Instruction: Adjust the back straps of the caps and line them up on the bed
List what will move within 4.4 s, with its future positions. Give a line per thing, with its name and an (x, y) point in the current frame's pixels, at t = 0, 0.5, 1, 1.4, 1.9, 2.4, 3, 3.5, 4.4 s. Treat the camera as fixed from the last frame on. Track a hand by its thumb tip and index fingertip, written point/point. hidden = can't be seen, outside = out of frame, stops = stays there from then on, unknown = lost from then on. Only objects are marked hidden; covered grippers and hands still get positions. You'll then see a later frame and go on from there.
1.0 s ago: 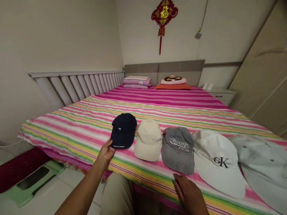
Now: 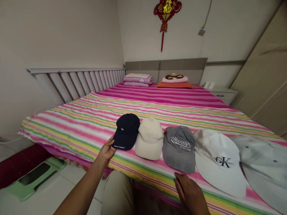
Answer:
beige baseball cap: (150, 138) (150, 138) (150, 138) (151, 138) (152, 139) (151, 139) (153, 139) (154, 140) (155, 141)
gray "Always" baseball cap: (179, 148) (179, 148) (179, 148) (179, 148) (179, 148) (184, 147) stops
left hand: (115, 142)/(116, 132) (115, 142)/(116, 135) (114, 142)/(108, 140) (117, 145)/(113, 146) (119, 147)/(114, 147) (131, 159)/(131, 158) (146, 155)/(144, 155) (146, 156)/(145, 157) (126, 152)/(124, 155)
right hand: (177, 180)/(175, 174) (177, 180)/(175, 174) (162, 170)/(162, 170) (153, 154)/(153, 157) (154, 155)/(155, 160) (182, 166)/(182, 171) (186, 164)/(187, 170) (189, 168)/(189, 172) (199, 183)/(196, 184)

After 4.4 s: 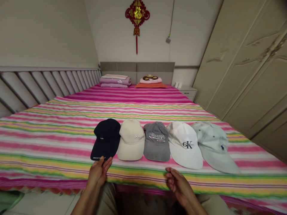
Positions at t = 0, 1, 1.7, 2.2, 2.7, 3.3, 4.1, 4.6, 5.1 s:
navy baseball cap: (106, 139) (106, 139) (106, 139) (106, 139) (106, 139) (106, 139) (106, 139) (101, 139) (142, 172)
left hand: (104, 158)/(101, 161) (120, 161)/(121, 162) (131, 171)/(130, 171) (126, 177)/(124, 171) (104, 173)/(88, 158) (107, 171)/(98, 154) (109, 163)/(108, 169) (99, 159)/(97, 150) unknown
right hand: (169, 168)/(168, 169) (188, 165)/(189, 168) (173, 176)/(173, 179) (177, 177)/(178, 178) (199, 182)/(203, 175) (202, 177)/(201, 171) (167, 194)/(158, 189) unknown

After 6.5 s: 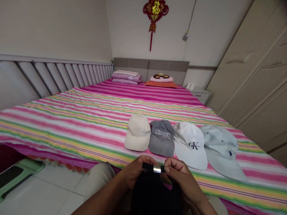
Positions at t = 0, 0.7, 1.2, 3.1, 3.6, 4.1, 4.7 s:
navy baseball cap: (156, 192) (152, 192) (125, 181) (108, 134) (111, 131) stops
beige baseball cap: (138, 133) (138, 133) (138, 133) (137, 131) (146, 132) (144, 159) (152, 181)
left hand: (157, 170)/(158, 167) (142, 163)/(144, 159) (127, 146)/(127, 148) (107, 122)/(108, 124) (104, 117)/(104, 115) (130, 141)/(134, 134) (147, 155)/(148, 154)
right hand: (164, 165)/(168, 173) (178, 149)/(180, 156) (148, 170)/(147, 172) (141, 142)/(142, 144) (153, 152)/(153, 149) unknown

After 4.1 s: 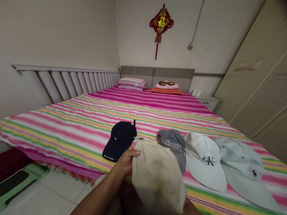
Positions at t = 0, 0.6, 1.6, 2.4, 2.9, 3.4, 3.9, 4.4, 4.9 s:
beige baseball cap: (158, 176) (170, 207) (166, 207) (131, 186) (117, 139) (120, 140) stops
gray "Always" baseball cap: (173, 146) (173, 146) (173, 146) (173, 146) (173, 146) (173, 146) (173, 146) (168, 149) (169, 184)
left hand: (141, 154)/(145, 145) (162, 172)/(161, 170) (160, 175)/(157, 174) (112, 165)/(118, 156) (114, 116)/(114, 115) (116, 115)/(117, 116) (117, 144)/(117, 132) (142, 149)/(149, 150) (156, 162)/(164, 152)

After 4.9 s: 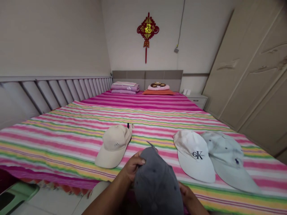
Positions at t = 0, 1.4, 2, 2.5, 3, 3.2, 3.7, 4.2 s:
gray "Always" baseball cap: (157, 182) (161, 213) (160, 212) (156, 209) (157, 209) (155, 209) (154, 210) (153, 212)
left hand: (146, 163)/(153, 153) (163, 179)/(159, 174) (159, 177)/(161, 178) (160, 181)/(156, 177) (157, 177)/(154, 178) (155, 176)/(152, 177) (154, 177)/(151, 178) (150, 181)/(148, 176)
right hand: (172, 188)/(166, 186) (166, 179)/(160, 176) (166, 176)/(165, 183) (163, 183)/(157, 181) (162, 174)/(161, 183) (162, 179)/(156, 170) (161, 170)/(158, 172) (153, 176)/(156, 182)

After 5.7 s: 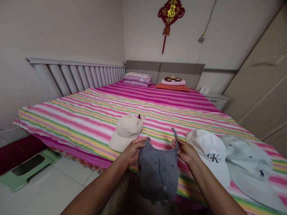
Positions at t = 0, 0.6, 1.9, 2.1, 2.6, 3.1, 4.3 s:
gray "Always" baseball cap: (159, 170) (154, 170) (153, 166) (153, 168) (145, 153) (125, 131) (125, 134)
right hand: (174, 137)/(175, 139) (164, 136)/(164, 137) (163, 138)/(164, 145) (166, 143)/(170, 150) (158, 127)/(161, 130) (137, 105)/(137, 105) (140, 130)/(139, 135)

